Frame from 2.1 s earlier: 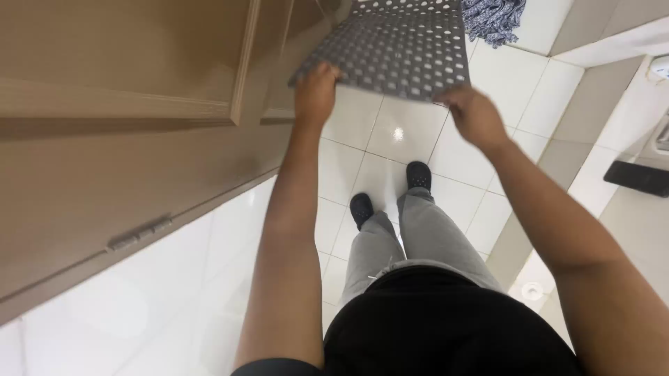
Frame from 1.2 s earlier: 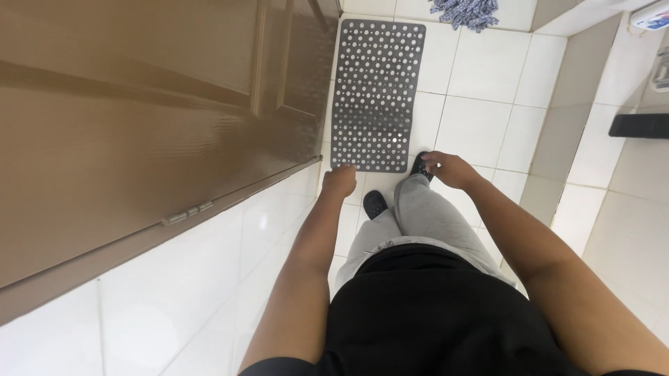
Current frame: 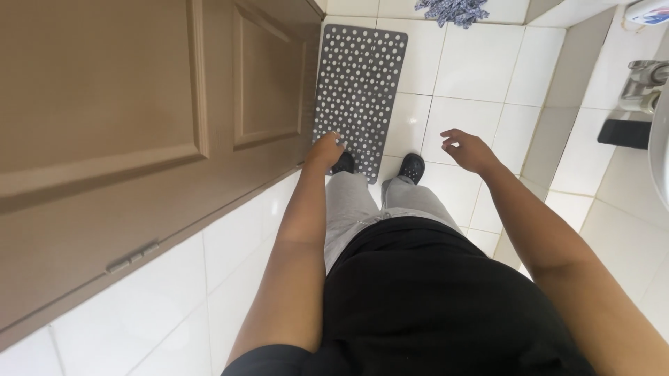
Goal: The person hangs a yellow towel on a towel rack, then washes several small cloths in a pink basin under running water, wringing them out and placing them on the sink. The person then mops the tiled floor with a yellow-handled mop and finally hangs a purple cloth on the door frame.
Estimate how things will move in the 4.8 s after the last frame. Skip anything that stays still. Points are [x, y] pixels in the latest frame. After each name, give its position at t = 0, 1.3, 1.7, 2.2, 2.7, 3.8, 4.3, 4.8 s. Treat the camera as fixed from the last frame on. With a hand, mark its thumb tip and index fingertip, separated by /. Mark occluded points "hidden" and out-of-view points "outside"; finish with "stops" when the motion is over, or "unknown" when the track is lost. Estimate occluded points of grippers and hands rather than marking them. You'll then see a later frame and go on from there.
left hand: [342, 145]/[337, 135] [377, 48]/[375, 41] outside outside outside outside outside unknown
right hand: [444, 146]/[443, 135] [443, 91]/[443, 81] [467, 34]/[468, 24] outside outside outside unknown

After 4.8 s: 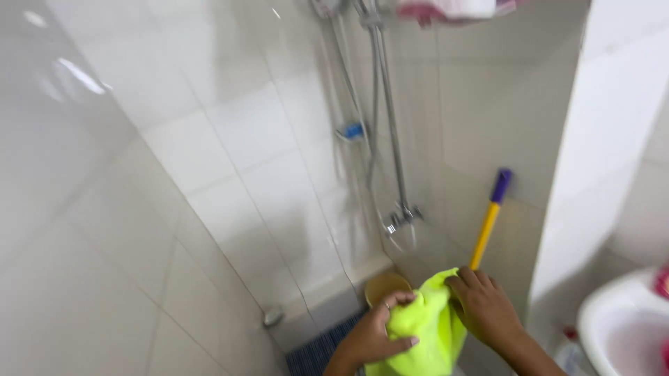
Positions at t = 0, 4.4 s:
neon yellow towel: [426, 329] outside
left hand: [416, 339]/[412, 299] outside
right hand: [454, 311]/[446, 279] outside

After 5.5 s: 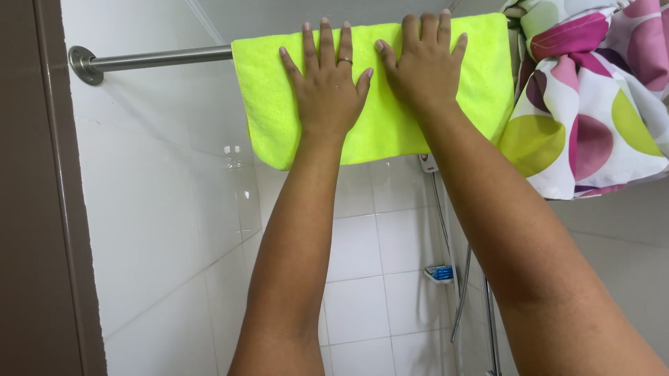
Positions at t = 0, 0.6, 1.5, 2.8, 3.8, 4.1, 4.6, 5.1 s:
neon yellow towel: [373, 92] [361, 141] hidden hidden hidden hidden hidden hidden
left hand: [369, 69]/[343, 25] [470, 192]/[455, 143] outside outside outside outside outside outside
right hand: [382, 43]/[411, 18] [468, 188]/[516, 145] unknown

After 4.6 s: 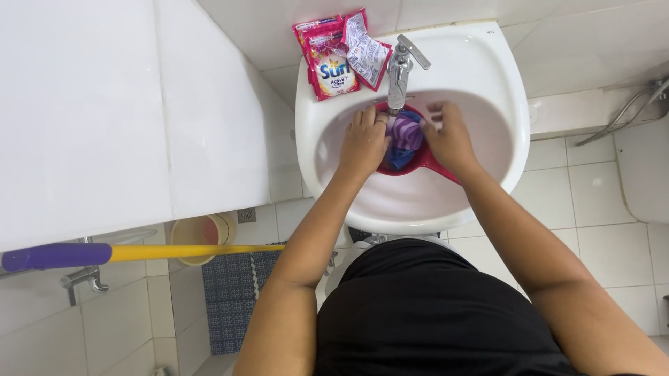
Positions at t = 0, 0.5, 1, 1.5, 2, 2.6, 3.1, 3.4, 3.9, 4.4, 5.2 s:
purple striped cloth: [405, 131] [433, 136] [399, 148] [440, 144] stops
blue cloth: [401, 155] [433, 157] [421, 164] [457, 135] stops
pink plastic dipper basin: [399, 141] [407, 142] [429, 149] stops
pink and white detergent sachet: [366, 52] [366, 52] [366, 52] [364, 50] [369, 47] [409, 97] [430, 131] [433, 133] [435, 157] stops
left hand: [389, 140]/[389, 120] [389, 132]/[391, 123] [367, 106]/[364, 100] [370, 72]/[367, 72] [379, 63]/[369, 73] [395, 114]/[393, 116] [426, 143]/[420, 131] [427, 142]/[417, 129] [420, 145]/[413, 139] [407, 143]/[402, 140] [424, 163]/[425, 143]
right hand: [424, 119]/[430, 104] [416, 124]/[419, 109] [389, 117]/[384, 123] [409, 141]/[402, 134] [414, 149]/[407, 143] [426, 123]/[421, 107] [435, 142]/[434, 125] [438, 142]/[437, 126] [439, 158]/[439, 137] [429, 154]/[428, 136] [431, 125]/[427, 133]

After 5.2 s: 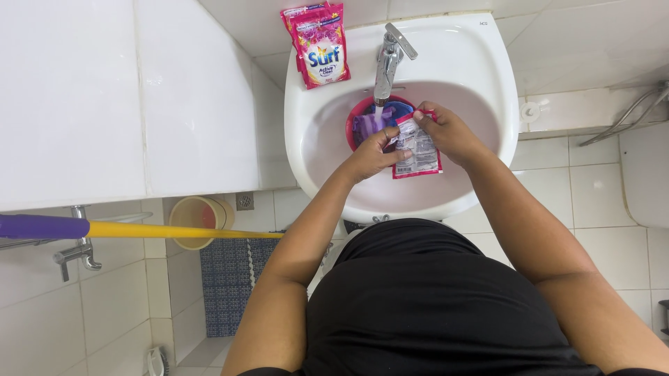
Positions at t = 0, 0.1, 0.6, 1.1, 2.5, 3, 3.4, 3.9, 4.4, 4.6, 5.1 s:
purple striped cloth: [371, 125] [371, 125] [371, 125] [371, 125] [371, 125] [371, 125] [393, 122] [408, 113] [396, 125] [396, 116] [388, 111]
blue cloth: [399, 110] [399, 110] [399, 110] [399, 110] [399, 110] [399, 110] [399, 110] [401, 128] [403, 140] [403, 145] hidden
pink and white detergent sachet: [416, 146] [418, 148] [415, 149] [413, 146] [357, 37] [351, 37] stops
left hand: [409, 152]/[411, 133] [411, 158]/[414, 138] [406, 150]/[407, 138] [394, 133]/[389, 129] [382, 122]/[375, 124] [382, 117]/[383, 120] [373, 110]/[376, 117] [383, 132]/[384, 111] [381, 129]/[380, 120] [389, 121]/[385, 111] [385, 139]/[386, 132]
right hand: [415, 114]/[413, 122] [413, 113]/[411, 123] [409, 113]/[410, 119] [413, 114]/[412, 118] [361, 4]/outside [397, 43]/[408, 71] [402, 81]/[400, 103] [391, 146]/[392, 124] [398, 130]/[388, 121] [399, 121]/[400, 112] [398, 145]/[396, 126]

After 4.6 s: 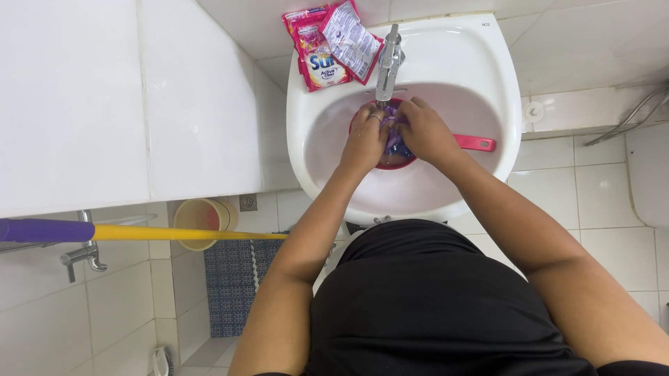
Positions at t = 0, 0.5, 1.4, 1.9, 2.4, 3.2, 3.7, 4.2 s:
purple striped cloth: [391, 125] [386, 120] [379, 121] [390, 135] [385, 138] [403, 157] [383, 152] [387, 152]
left hand: [389, 124]/[386, 115] [387, 142]/[387, 135] [386, 149]/[384, 136] [378, 140]/[381, 127] [390, 161]/[385, 137] [367, 125]/[372, 122] [381, 134]/[372, 126] [347, 123]/[345, 118]
right hand: [400, 125]/[400, 116] [399, 148]/[397, 129] [392, 158]/[389, 123] [397, 143]/[393, 126] [393, 159]/[389, 127] [418, 105]/[412, 99] [387, 146]/[392, 129] [425, 112]/[426, 108]

